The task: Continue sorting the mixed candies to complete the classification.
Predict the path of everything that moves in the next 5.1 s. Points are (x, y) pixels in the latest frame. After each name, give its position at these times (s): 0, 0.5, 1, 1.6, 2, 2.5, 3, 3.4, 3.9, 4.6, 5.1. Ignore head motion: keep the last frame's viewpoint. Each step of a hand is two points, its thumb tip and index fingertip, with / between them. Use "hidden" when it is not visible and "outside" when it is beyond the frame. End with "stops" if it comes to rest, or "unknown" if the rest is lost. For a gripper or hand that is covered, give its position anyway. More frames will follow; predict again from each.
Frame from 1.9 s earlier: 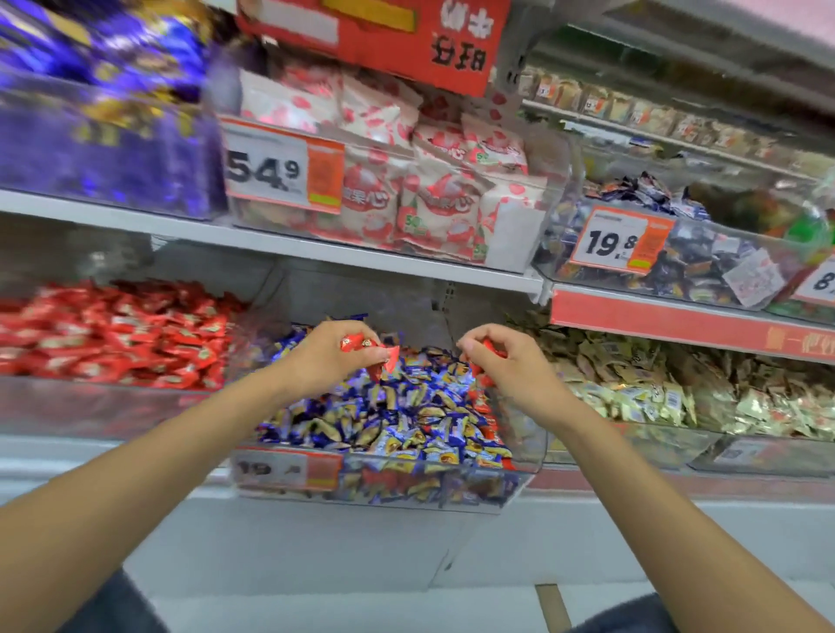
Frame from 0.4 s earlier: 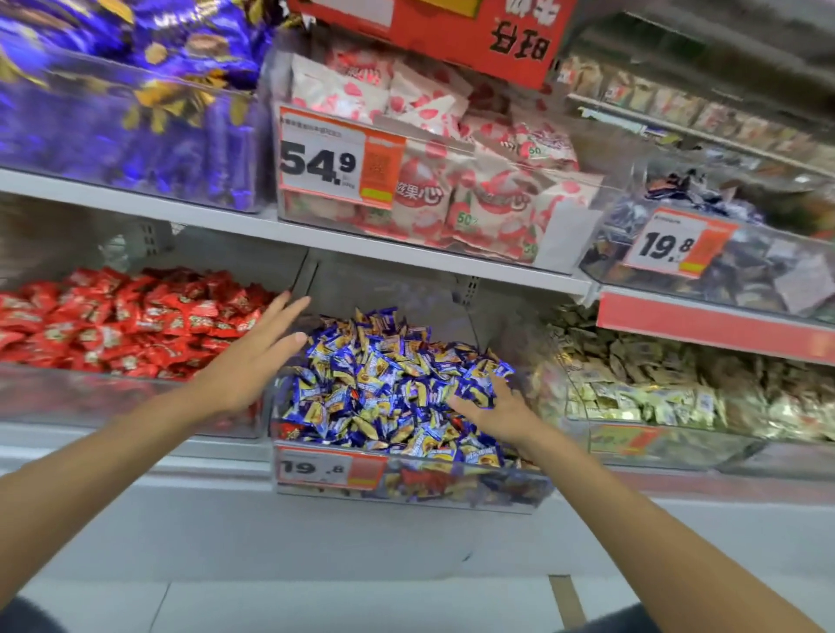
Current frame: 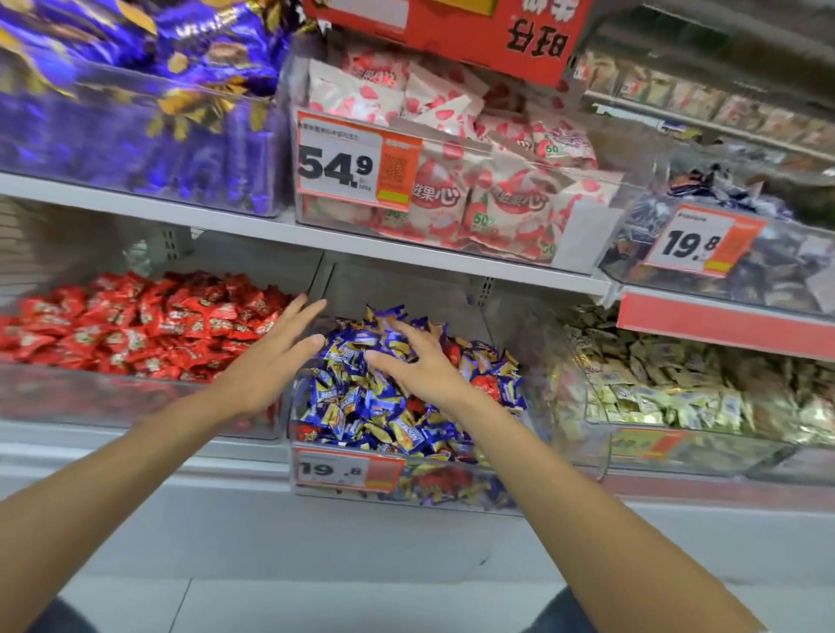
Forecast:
handful of red-wrapped candies: hidden hidden (477, 389) (508, 372) (461, 402) (518, 384) (500, 390) (481, 406) (508, 379) (482, 401) (509, 377)
handful of red-wrapped candies: hidden hidden hidden hidden hidden (453, 367) (439, 362) (379, 341) (393, 338) (444, 363) (426, 351)
left hand: (324, 337)/(329, 294) (415, 339)/(419, 292) (464, 413)/(459, 393) (429, 342)/(432, 321) (444, 353)/(444, 333) (455, 361)/(478, 360) (456, 370)/(436, 368) (405, 360)/(396, 337) (419, 341)/(396, 349) (455, 378)/(453, 364) (455, 357)/(453, 368)
right hand: (364, 351)/(391, 319) (510, 367)/(500, 341) (471, 404)/(470, 390) (496, 381)/(486, 354) (436, 419)/(440, 395) (507, 387)/(496, 377) (469, 396)/(483, 399) (460, 422)/(465, 415) (479, 384)/(503, 381) (458, 410)/(468, 416) (483, 376)/(483, 381)

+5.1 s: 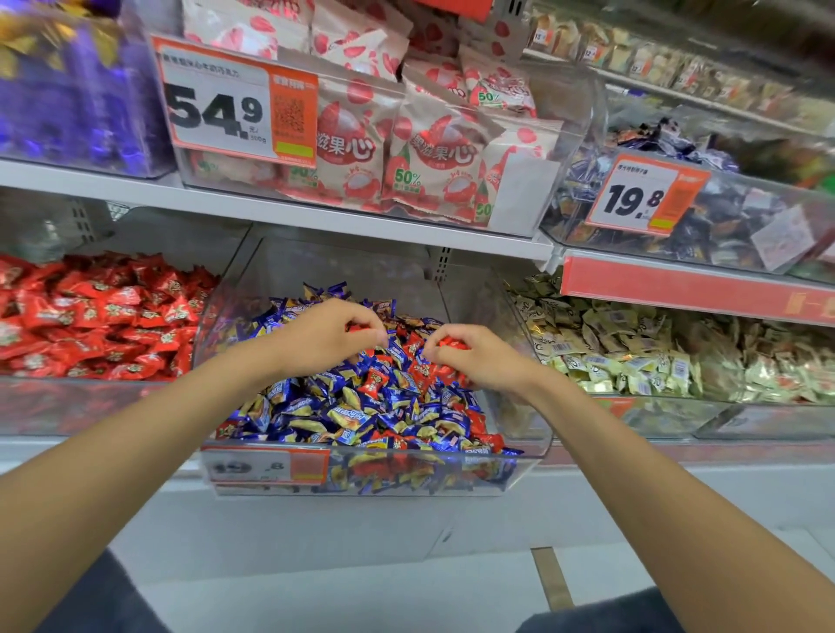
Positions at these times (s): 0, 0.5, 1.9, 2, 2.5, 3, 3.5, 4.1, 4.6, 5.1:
handful of red-wrapped candies: (450, 352) (425, 407) (471, 352) (467, 356) (461, 368) (456, 361) (270, 302) hidden hidden hidden
handful of red-wrapped candies: (357, 329) (348, 369) (388, 360) (378, 392) (386, 395) (352, 359) (75, 285) hidden hidden hidden
left hand: (389, 334)/(389, 346) (369, 384)/(378, 387) (424, 378)/(415, 383) (407, 426)/(406, 419) (398, 412)/(390, 402) (371, 372)/(361, 361) (121, 295)/(128, 271) outside/(23, 262) outside outside
right hand: (423, 352)/(423, 358) (388, 435)/(397, 440) (446, 358)/(473, 353) (442, 363)/(467, 359) (438, 378)/(460, 375) (432, 371)/(457, 368) (237, 314)/(274, 317) (70, 364)/(107, 258) (106, 328)/(111, 228) (101, 328)/(107, 247)

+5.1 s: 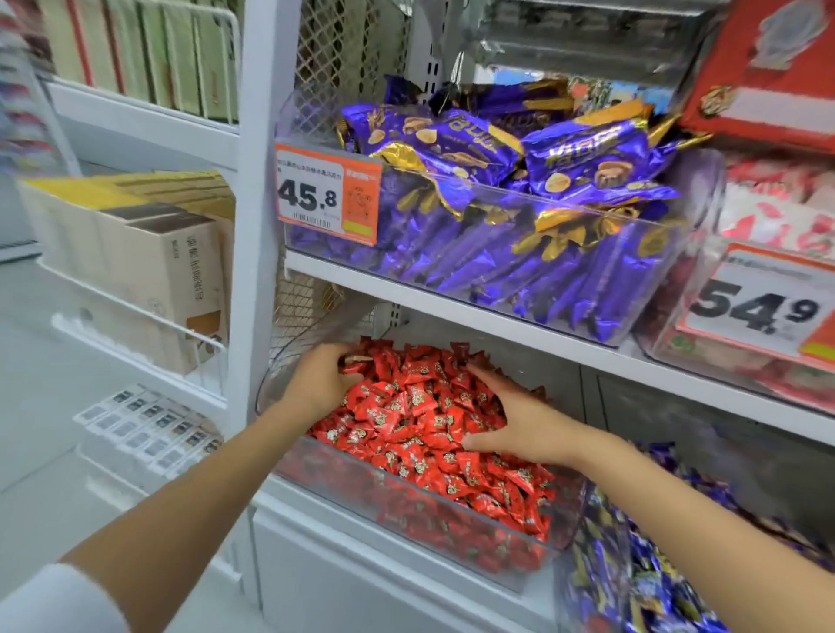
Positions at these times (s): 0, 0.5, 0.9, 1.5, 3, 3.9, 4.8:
blue-and-gold wrapped candy: (354, 360) (383, 361) (729, 501) hidden hidden hidden hidden
handful of red-wrapped candies: hidden hidden hidden outside outside outside (831, 544)
handful of red-wrapped candies: hidden hidden hidden hidden (764, 538) (735, 551) (748, 515)
left hand: (362, 375)/(363, 352) (384, 366)/(387, 362) (698, 482)/(668, 473) outside/(770, 585) (816, 588)/(811, 537) (757, 578)/(747, 557) (784, 530)/(764, 520)
right hand: (461, 442)/(468, 360) (523, 452)/(520, 379) (834, 578)/(812, 498) outside outside outside (799, 552)/(819, 572)

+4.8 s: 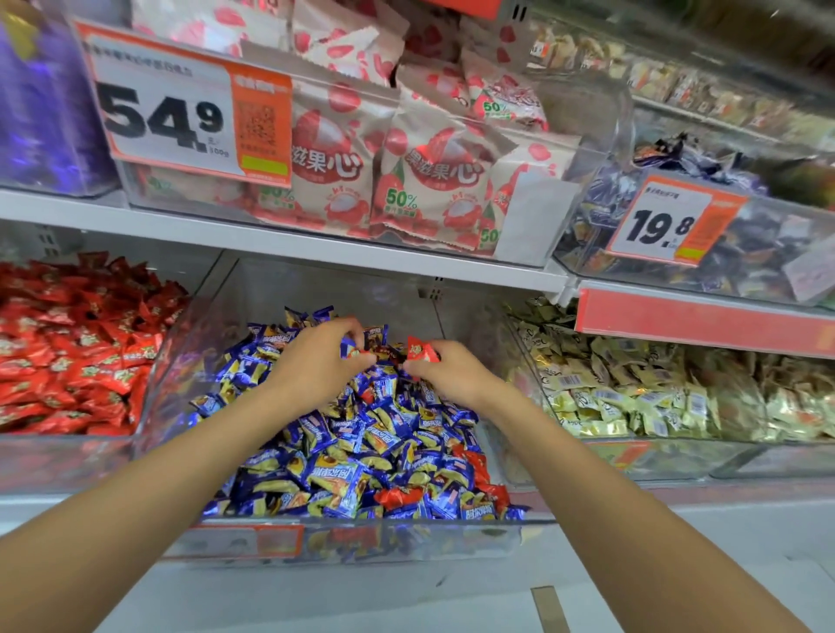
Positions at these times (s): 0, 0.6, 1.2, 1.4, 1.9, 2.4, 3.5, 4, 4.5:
handful of red-wrapped candies: (421, 351) (458, 367) (457, 370) (450, 370) (423, 446) (438, 447) (459, 414) (111, 324) hidden
handful of red-wrapped candies: (352, 348) (339, 355) (367, 362) (373, 374) (359, 384) (355, 451) (342, 388) outside hidden
left hand: (377, 351)/(365, 348) (371, 362)/(376, 362) (390, 372)/(376, 368) (374, 360)/(397, 371) (386, 395)/(369, 399) (392, 479)/(392, 493) (354, 380)/(349, 384) outside outside/(35, 300)
right hand: (403, 365)/(414, 375) (437, 368)/(448, 377) (432, 351)/(442, 379) (428, 352)/(445, 383) (387, 471)/(424, 482) (413, 446)/(464, 461) (432, 416)/(450, 437) (62, 337)/(90, 348) (255, 360)/(250, 324)

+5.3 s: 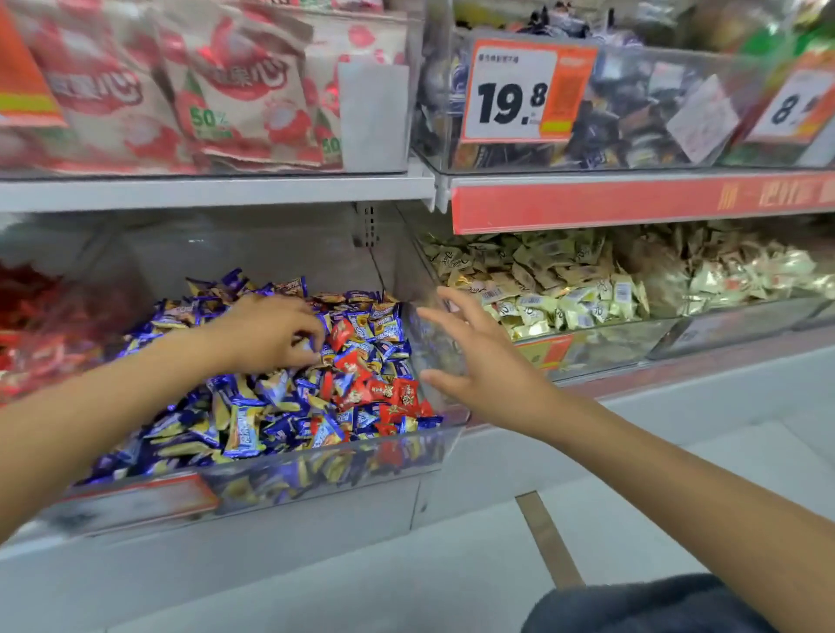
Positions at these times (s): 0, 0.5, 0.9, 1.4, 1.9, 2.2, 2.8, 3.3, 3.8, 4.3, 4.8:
handful of red-wrapped candies: hidden hidden hidden (355, 335) (372, 348) (361, 394) (364, 316) (326, 347) (352, 302) (337, 306) (368, 304)
handful of red-wrapped candies: hidden hidden hidden (270, 340) (281, 313) (310, 365) (299, 344) (266, 349) (248, 311) (239, 291) (306, 301)
left hand: (324, 363)/(325, 351) (395, 425)/(410, 394) (290, 379)/(318, 327) (293, 349)/(298, 317) (296, 330)/(299, 300) (327, 385)/(324, 371) (322, 361)/(324, 356) (281, 356)/(280, 356) (264, 301)/(275, 284) (249, 293)/(262, 279) (318, 308)/(310, 297)
right hand: (415, 370)/(413, 303) (418, 372)/(413, 307) (408, 361)/(404, 296) (350, 349)/(343, 310) (352, 356)/(334, 337) (329, 418)/(339, 400) (351, 310)/(340, 324) (294, 356)/(307, 359) (342, 299)/(339, 294) (317, 314)/(338, 306) (344, 295)/(358, 298)

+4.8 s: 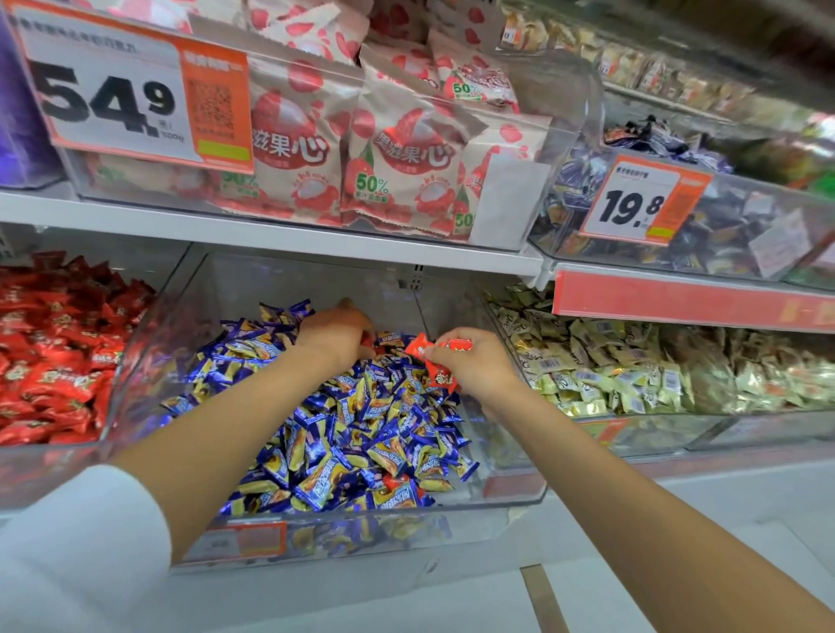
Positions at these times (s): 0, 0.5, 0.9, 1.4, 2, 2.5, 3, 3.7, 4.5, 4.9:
handful of red-wrapped candies: (438, 358) (466, 380) (525, 407) (474, 382) (29, 311) hidden hidden hidden hidden hidden
handful of red-wrapped candies: (367, 341) (372, 401) (407, 449) (346, 364) outside hidden hidden hidden hidden hidden
left hand: (378, 350)/(369, 336) (398, 418)/(409, 424) (420, 472)/(419, 464) (368, 367)/(353, 376) outside outside (176, 369)/(187, 292) (172, 367)/(185, 292) (169, 374)/(191, 296) (238, 362)/(250, 309)
right hand: (417, 345)/(430, 350) (443, 366)/(455, 373) (498, 394)/(510, 401) (445, 367)/(458, 378) outside/(6, 307) (131, 328)/(138, 291) (387, 359)/(435, 338) (348, 425)/(341, 430) (280, 394)/(297, 363) (444, 336)/(431, 308)

